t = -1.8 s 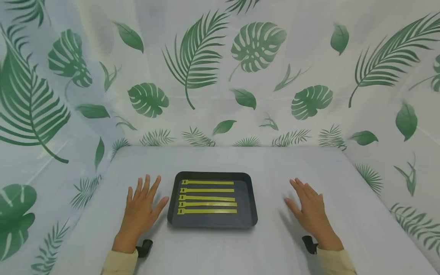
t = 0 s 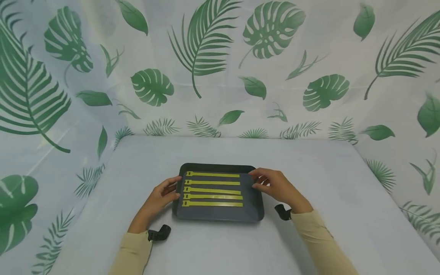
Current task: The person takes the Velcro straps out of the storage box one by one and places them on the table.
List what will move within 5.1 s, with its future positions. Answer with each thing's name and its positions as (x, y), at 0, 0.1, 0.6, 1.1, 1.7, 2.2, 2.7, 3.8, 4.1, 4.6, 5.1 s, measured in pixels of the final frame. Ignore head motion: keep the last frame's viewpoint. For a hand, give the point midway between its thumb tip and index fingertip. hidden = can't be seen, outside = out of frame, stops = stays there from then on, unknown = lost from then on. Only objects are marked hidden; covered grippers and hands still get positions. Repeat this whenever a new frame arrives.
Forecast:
yellow Velcro strap: (213, 204) (213, 204) (213, 204) (213, 204) (213, 204) (212, 204) (213, 205) (223, 191) (227, 191) (236, 189) (242, 189)
right hand: (258, 181) (255, 183) (241, 188) (229, 194) (222, 201) (221, 203) (224, 204) (234, 191) (235, 189) (242, 187) (248, 186)

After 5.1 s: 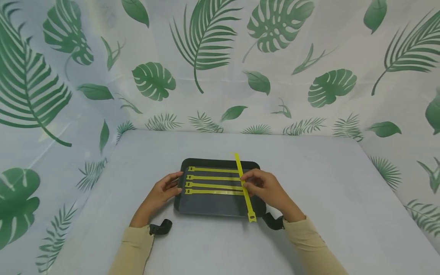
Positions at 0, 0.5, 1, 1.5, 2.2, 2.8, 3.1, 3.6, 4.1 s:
yellow Velcro strap: (244, 186) (256, 184) (270, 182) (276, 183) (277, 186) stops
right hand: (250, 183) (261, 180) (275, 175) (280, 177) (279, 180) (279, 183) (280, 181) (278, 176) (274, 172)

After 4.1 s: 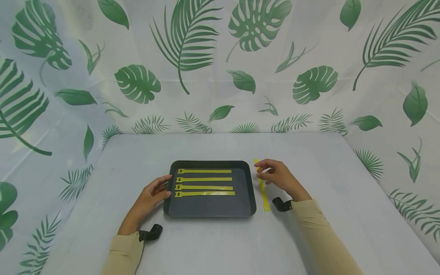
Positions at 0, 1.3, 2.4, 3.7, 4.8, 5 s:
right hand: (263, 170) (245, 167) (223, 178) (214, 189) (213, 191) (212, 192)

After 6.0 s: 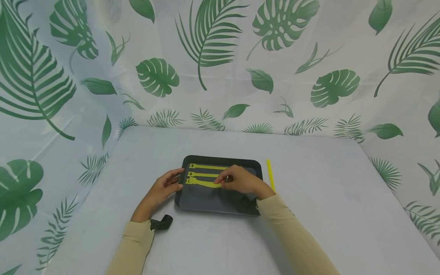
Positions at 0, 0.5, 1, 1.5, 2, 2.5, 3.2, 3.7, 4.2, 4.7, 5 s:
yellow Velcro strap: (219, 185) (222, 177) (226, 177) (228, 174) (236, 175) (248, 175) (265, 175) (279, 176) (288, 178) (293, 180) (295, 181)
right hand: (226, 186) (229, 179) (232, 175) (235, 174) (241, 174) (251, 171) (267, 172) (277, 172) (285, 173) (289, 177) (290, 180)

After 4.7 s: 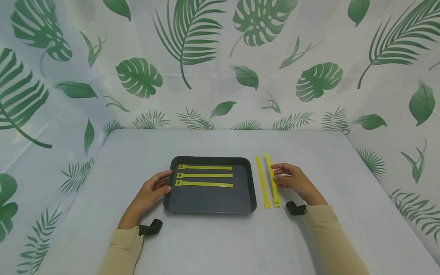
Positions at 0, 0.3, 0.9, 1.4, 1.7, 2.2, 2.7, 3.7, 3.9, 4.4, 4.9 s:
right hand: (278, 173) (279, 175) (279, 179) (278, 175) (274, 172) (266, 168) (258, 167) (235, 167) (230, 168) (220, 172) (211, 177)

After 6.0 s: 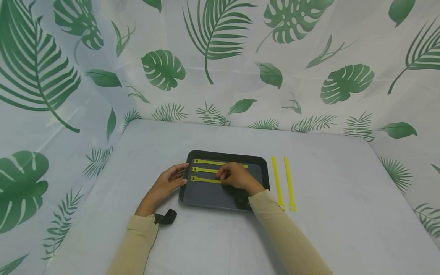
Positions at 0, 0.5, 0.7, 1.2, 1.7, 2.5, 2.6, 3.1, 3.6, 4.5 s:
yellow Velcro strap: (219, 181) (220, 179) (220, 175) (221, 171) (228, 171) (236, 172) (238, 173) (248, 174) (260, 174) (281, 178)
right hand: (227, 180) (228, 178) (228, 175) (230, 171) (235, 168) (243, 170) (245, 170) (255, 171) (268, 171) (290, 173)

